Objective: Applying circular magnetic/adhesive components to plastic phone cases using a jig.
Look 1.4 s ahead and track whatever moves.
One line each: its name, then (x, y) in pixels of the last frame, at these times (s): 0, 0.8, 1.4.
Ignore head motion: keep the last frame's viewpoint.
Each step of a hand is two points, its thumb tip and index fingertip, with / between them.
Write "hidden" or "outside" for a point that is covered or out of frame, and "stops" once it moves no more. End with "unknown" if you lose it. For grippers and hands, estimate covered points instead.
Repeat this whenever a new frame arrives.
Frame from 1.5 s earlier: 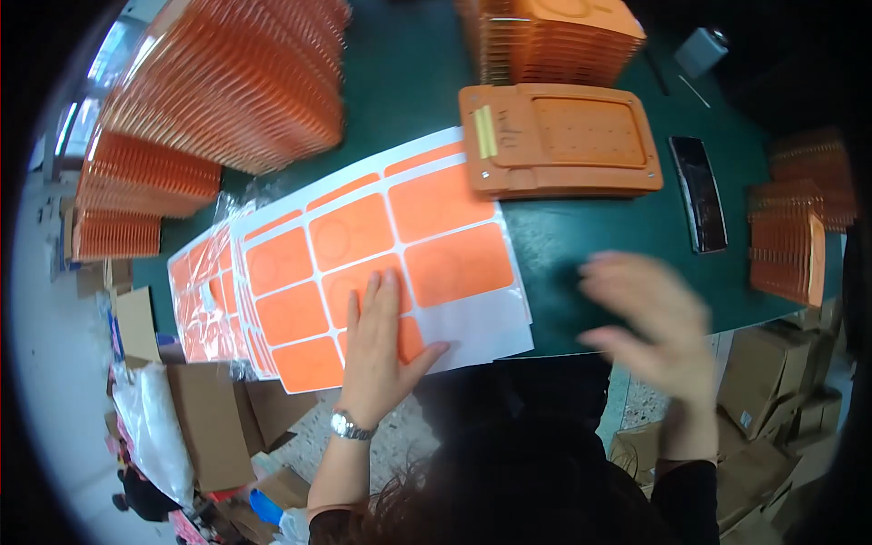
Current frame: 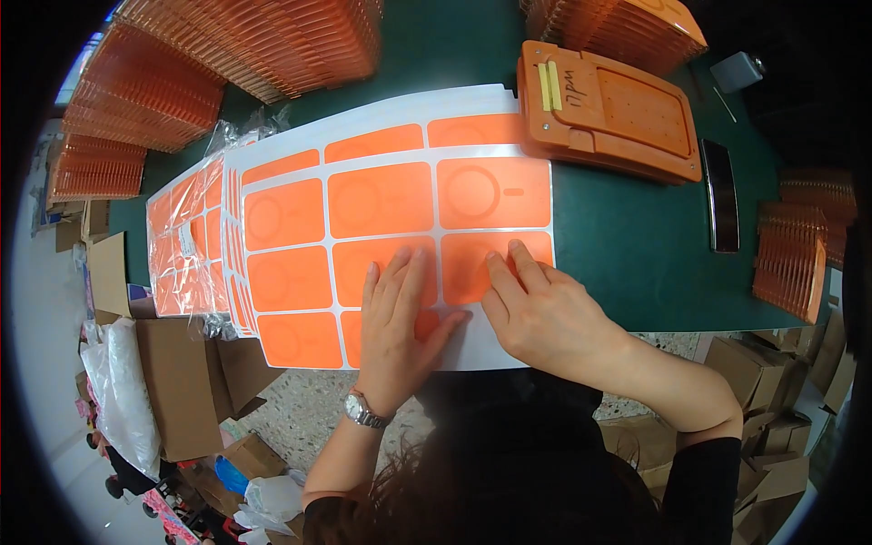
orange adhesive pad: (496, 266) (648, 101) (619, 123)
left hand: (455, 313)/(420, 250) (430, 281)/(401, 208) (562, 3)/outside
right hand: (509, 309)/(509, 288) (691, 80)/(697, 72) (655, 104)/(654, 95)

